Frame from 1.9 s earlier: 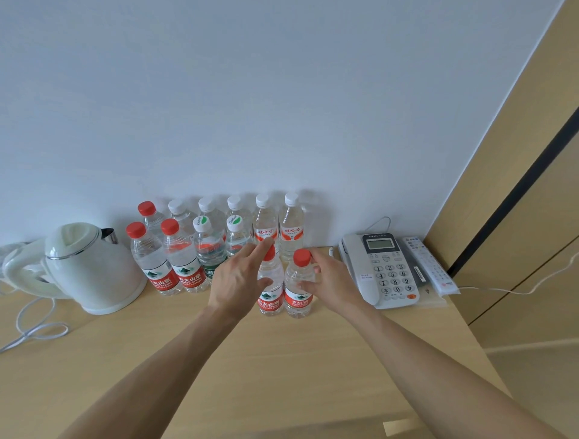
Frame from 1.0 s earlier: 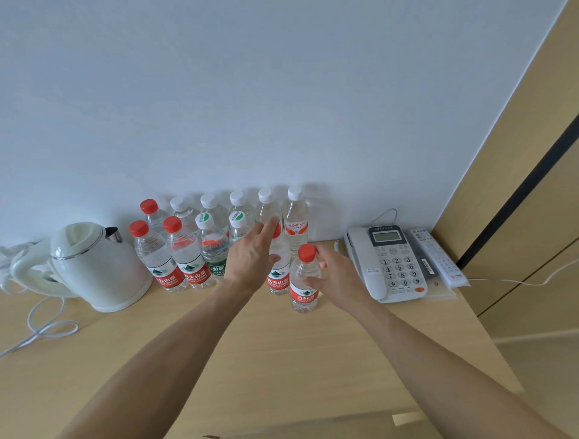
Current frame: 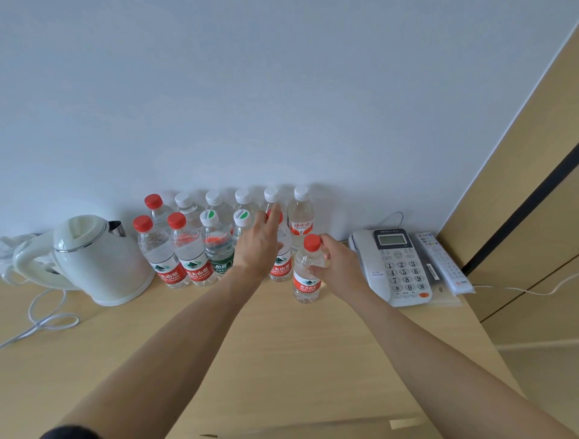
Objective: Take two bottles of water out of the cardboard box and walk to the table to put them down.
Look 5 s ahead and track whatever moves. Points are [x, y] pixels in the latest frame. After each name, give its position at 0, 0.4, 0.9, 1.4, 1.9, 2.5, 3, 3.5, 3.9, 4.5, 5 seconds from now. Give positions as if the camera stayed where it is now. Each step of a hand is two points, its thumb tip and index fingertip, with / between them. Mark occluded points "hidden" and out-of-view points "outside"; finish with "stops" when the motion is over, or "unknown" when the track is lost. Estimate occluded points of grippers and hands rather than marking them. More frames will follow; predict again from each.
red-capped water bottle with red label: [308, 270] [304, 252] [305, 245] [304, 245] [305, 246] [305, 246] [303, 247] [293, 260] stops
left hand: [278, 246]/[275, 210] [265, 236]/[275, 205] [275, 215]/[271, 211] [277, 214]/[273, 208] [262, 216]/[259, 201] [237, 224]/[244, 212] [214, 227]/[209, 202] [217, 233]/[210, 205] [216, 234]/[208, 208] [185, 236]/[181, 217] [184, 239]/[181, 221]
right hand: [307, 270]/[311, 248] [305, 248]/[306, 227] [305, 242]/[308, 221] [305, 244]/[309, 226] [305, 243]/[311, 225] [305, 245]/[310, 225] [310, 242]/[313, 213] [296, 237]/[293, 207] [278, 242]/[266, 207] [285, 243]/[266, 206] [285, 244]/[266, 207]

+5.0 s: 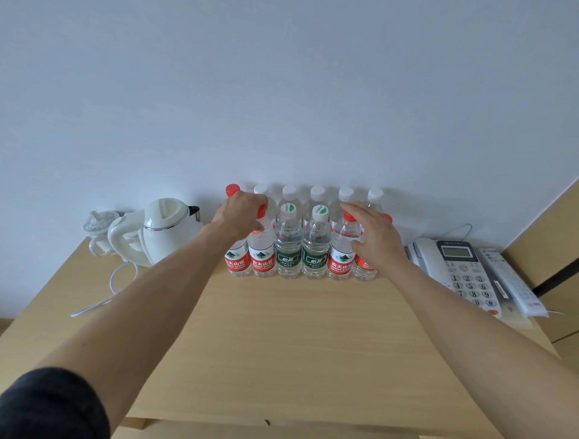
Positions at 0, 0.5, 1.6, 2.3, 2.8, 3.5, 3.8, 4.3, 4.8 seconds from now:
left hand: [261, 229]/[259, 212] [227, 221]/[232, 208] [232, 211]/[228, 194] [338, 188]/[332, 179] [500, 253]/[496, 240] outside outside unknown
right hand: [359, 244]/[344, 205] [356, 241]/[343, 206] [350, 233]/[343, 206] [389, 209]/[390, 202] [554, 296]/[559, 289] outside unknown

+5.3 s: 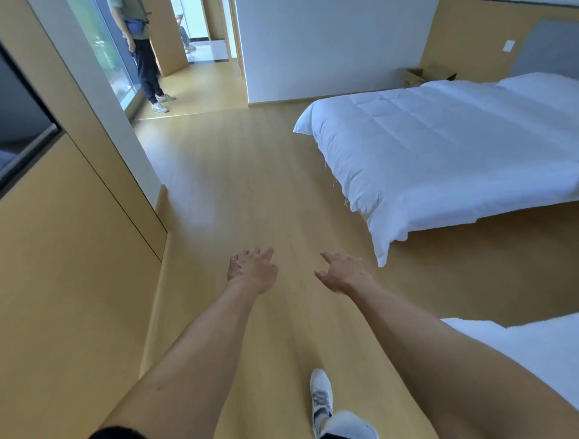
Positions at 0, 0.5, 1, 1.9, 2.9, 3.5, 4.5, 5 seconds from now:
left hand: [273, 263]/[271, 250] [275, 176]/[271, 171] [267, 126]/[266, 123] [253, 83]/[250, 83] [268, 58]/[268, 60] [275, 46]/[274, 47] [320, 36]/[323, 38] [344, 36]/[346, 37]
right hand: [316, 270]/[323, 253] [299, 180]/[302, 173] [283, 128]/[289, 125] [265, 87]/[268, 87] [278, 59]/[281, 60] [283, 50]/[287, 51] [325, 40]/[330, 41] [347, 40]/[352, 42]

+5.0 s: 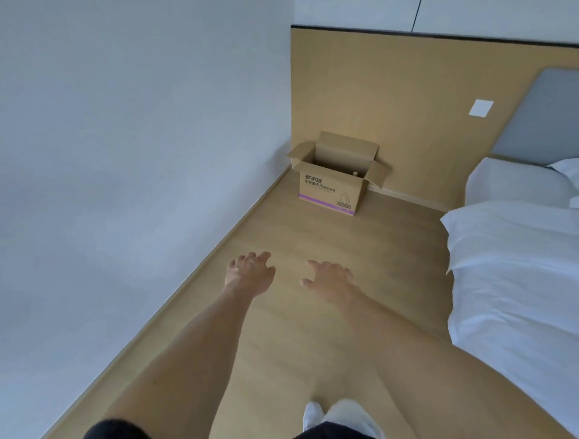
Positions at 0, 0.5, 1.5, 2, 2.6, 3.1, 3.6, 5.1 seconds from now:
left hand: [271, 266]/[269, 254] [298, 198]/[297, 193] [320, 121]/[321, 121] [327, 117]/[327, 118] [330, 122]/[331, 124] [331, 147]/[331, 148] [333, 170]/[332, 169] [330, 186]/[332, 182]
right hand: [302, 280]/[309, 266] [325, 205]/[331, 199] [341, 132]/[345, 134] [348, 123]/[354, 125] [343, 127]/[349, 131] [340, 150]/[345, 152] [340, 173]/[346, 174] [337, 190]/[343, 186]

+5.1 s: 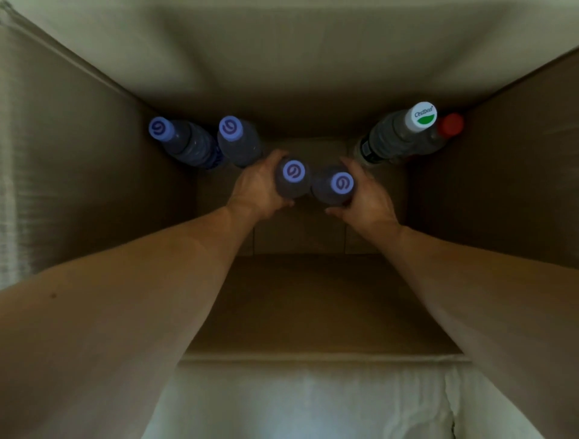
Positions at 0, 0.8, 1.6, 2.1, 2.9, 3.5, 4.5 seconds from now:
purple-capped Ganten water bottle: [292, 177] [280, 124] hidden hidden hidden hidden hidden
purple-capped Ganten water bottle: [334, 184] [402, 163] hidden hidden hidden hidden hidden
left hand: [292, 204]/[285, 156] [307, 91]/[307, 96] unknown
right hand: [327, 213]/[342, 161] [395, 122]/[357, 118] unknown

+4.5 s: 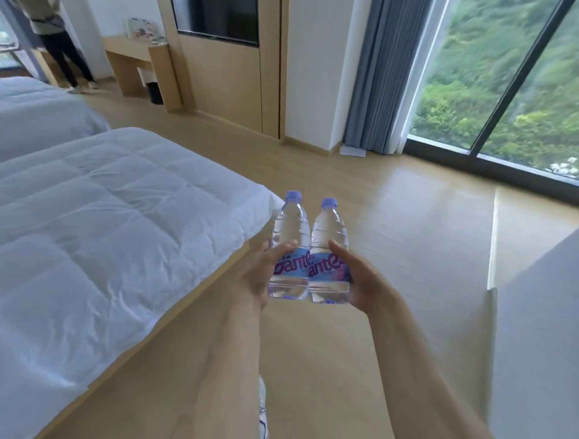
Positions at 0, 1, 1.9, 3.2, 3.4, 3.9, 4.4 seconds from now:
purple-capped Ganten water bottle: [289, 248] [322, 135] [306, 91] [247, 63] [241, 62] [220, 53] [196, 51]
purple-capped Ganten water bottle: [329, 253] [342, 144] [322, 87] [257, 63] [250, 63] [229, 56] [205, 54]
left hand: [297, 246]/[294, 245] [326, 129]/[324, 136] [311, 87]/[306, 91] [251, 59]/[245, 63] [245, 59]/[239, 62] [223, 48]/[219, 53] [198, 48]/[194, 51]
right hand: [326, 245]/[318, 252] [341, 135]/[334, 147] [320, 82]/[318, 91] [256, 58]/[254, 68] [249, 58]/[247, 68] [227, 52]/[226, 59] [203, 50]/[203, 57]

